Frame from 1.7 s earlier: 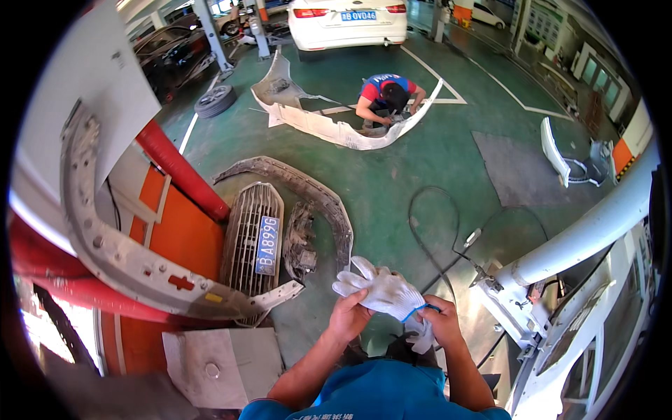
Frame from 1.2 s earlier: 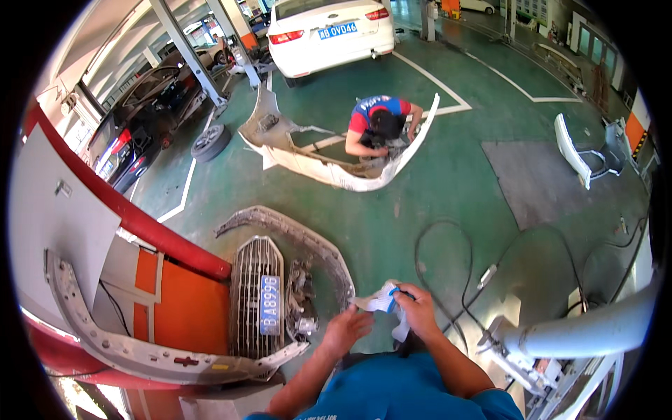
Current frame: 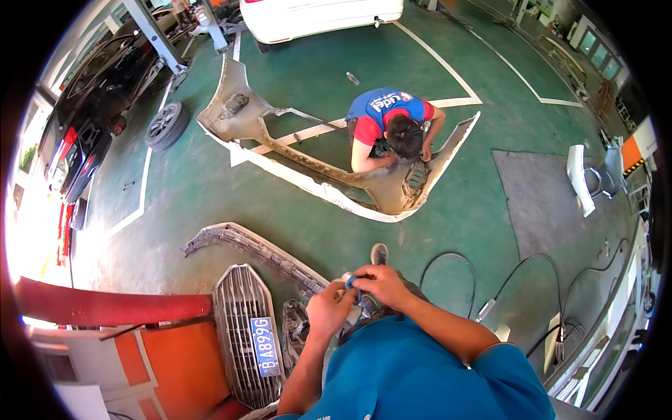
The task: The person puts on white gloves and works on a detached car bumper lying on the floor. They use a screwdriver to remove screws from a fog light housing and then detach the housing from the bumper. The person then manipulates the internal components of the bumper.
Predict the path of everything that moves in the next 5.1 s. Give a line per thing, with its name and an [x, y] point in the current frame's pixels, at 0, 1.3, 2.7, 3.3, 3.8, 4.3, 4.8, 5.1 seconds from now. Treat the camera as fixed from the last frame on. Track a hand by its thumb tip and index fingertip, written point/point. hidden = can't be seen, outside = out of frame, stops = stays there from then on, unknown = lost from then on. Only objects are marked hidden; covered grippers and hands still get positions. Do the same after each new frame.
left hand: [356, 291]/[345, 287] [271, 174]/[269, 175] [315, 126]/[315, 121] [323, 127]/[326, 126] [260, 130]/[275, 127] [237, 147]/[242, 144] [275, 140]/[278, 141] [273, 144]/[280, 147]
right hand: [355, 283]/[350, 278] [278, 173]/[275, 174] [323, 77]/[304, 75] [318, 75]/[315, 69] [287, 140]/[285, 144] [286, 140]/[285, 148] [276, 129]/[277, 133] [276, 130]/[276, 137]

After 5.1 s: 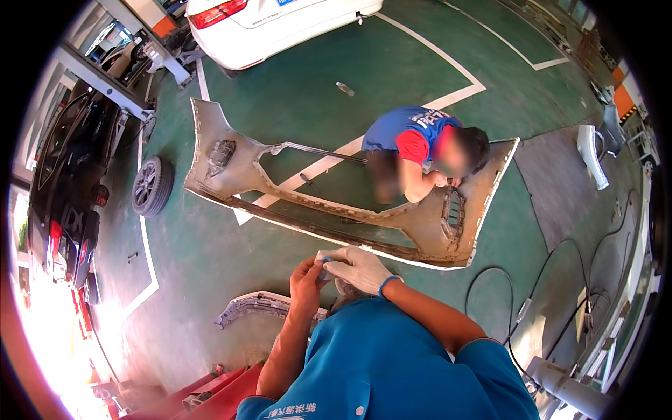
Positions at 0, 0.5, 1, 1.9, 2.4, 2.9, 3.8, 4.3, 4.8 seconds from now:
left hand: [316, 261]/[323, 257] [327, 270]/[321, 261] [343, 275]/[348, 280] [329, 232]/[336, 227] [328, 245]/[328, 220] [306, 212]/[319, 208] [326, 256]/[318, 235] [331, 243]/[339, 227] [334, 249]/[330, 233]
right hand: [328, 265]/[326, 265] [335, 262]/[337, 261] [341, 269]/[342, 268] [336, 269]/[340, 270] [317, 257]/[318, 258] [312, 253]/[316, 245] [319, 281]/[315, 279] [334, 295]/[334, 292] [316, 275]/[317, 276]

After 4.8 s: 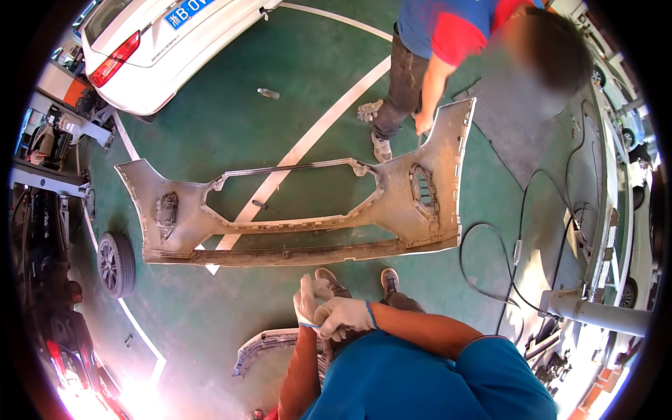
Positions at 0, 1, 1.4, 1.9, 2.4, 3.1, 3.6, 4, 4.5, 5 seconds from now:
grey LED fog light module: [369, 110] [369, 110] [369, 110] [369, 110] [369, 110] [369, 110] [376, 112] [376, 110] [377, 108] [399, 107]
left hand: [324, 291]/[312, 274] [260, 318]/[264, 324] [245, 279]/[250, 282] [202, 179]/[204, 187] [217, 151]/[222, 147] [346, 70]/[347, 69] [370, 114]/[373, 102] [378, 113]/[382, 101] [383, 107]/[386, 99] [405, 131]/[412, 132]
right hand: [321, 334]/[322, 333] [457, 309]/[456, 310] [403, 309]/[406, 308] [348, 185]/[348, 190] [368, 170]/[369, 173] [339, 117]/[339, 122] [345, 103]/[345, 106] [363, 115]/[365, 117] [358, 123]/[361, 126] [369, 123]/[369, 127]

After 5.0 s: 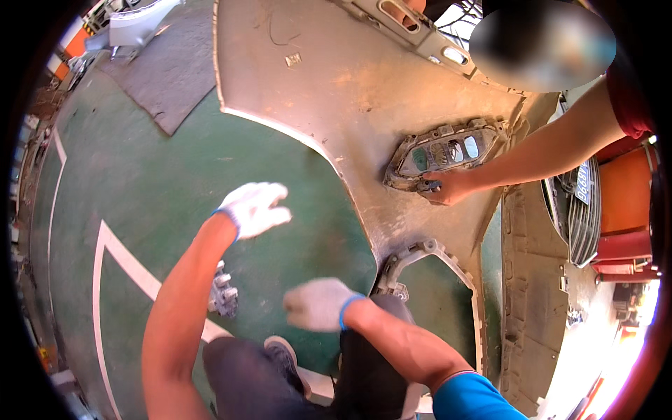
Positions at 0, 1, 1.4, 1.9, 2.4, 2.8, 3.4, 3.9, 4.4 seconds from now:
flat metal forked pry tool: hidden hidden hidden hidden hidden hidden hidden [437, 214] [420, 202]
left hand: [286, 217]/[279, 196] [361, 179]/[375, 181] [374, 198]/[381, 195] [379, 202]/[384, 198] [367, 206]/[372, 201] [369, 205]/[374, 199] [366, 204]/[371, 196] stops
right hand: [292, 315]/[298, 308] [415, 195]/[406, 198] [416, 193]/[406, 196] [415, 199]/[408, 200] [486, 135]/[491, 128] [487, 63]/[497, 62] [487, 41]/[504, 29] [447, 237]/[450, 225] [439, 216]/[443, 211]

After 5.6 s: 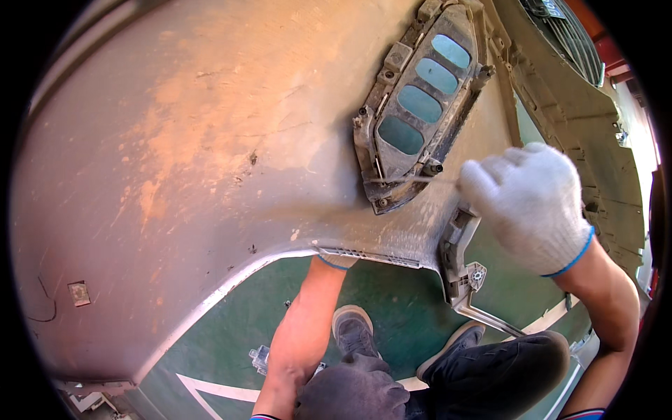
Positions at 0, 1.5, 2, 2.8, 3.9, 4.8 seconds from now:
flat metal forked pry tool: [441, 181] [470, 197] [455, 197] [453, 195] [462, 194] [478, 188]
left hand: [376, 209]/[366, 185] [380, 219]/[368, 191] [393, 216]/[376, 180] [385, 212]/[371, 177] [361, 283]/[366, 277] [386, 231]/[368, 208]
right hand: [490, 197]/[482, 181] [459, 213]/[434, 197] [460, 210]/[428, 194] [446, 212]/[421, 194] [468, 207]/[456, 185] [447, 203]/[442, 198]

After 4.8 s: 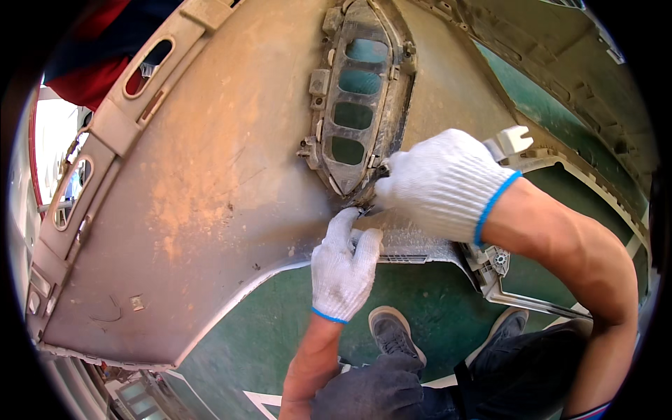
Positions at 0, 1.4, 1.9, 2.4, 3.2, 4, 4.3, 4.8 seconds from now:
flat metal forked pry tool: [446, 171] [434, 170] [423, 176] [418, 182] [418, 205] [440, 210] [446, 256] [474, 243]
small metal retaining clip: [363, 210] [366, 209] [367, 207] [366, 211] hidden [304, 322] stops
left hand: [372, 234]/[356, 216] [371, 214]/[361, 210] [372, 210]/[368, 209] [383, 210]/[376, 207] [351, 291]/[341, 285] [346, 340]/[346, 329] [425, 315]/[427, 284] [443, 290]/[445, 273]
right hand: [414, 196]/[411, 192] [413, 194]/[411, 187] [420, 192]/[402, 187] [420, 190]/[404, 181] [436, 207]/[400, 187] [445, 236]/[425, 219] [423, 297]/[416, 289] [457, 276]/[459, 268]

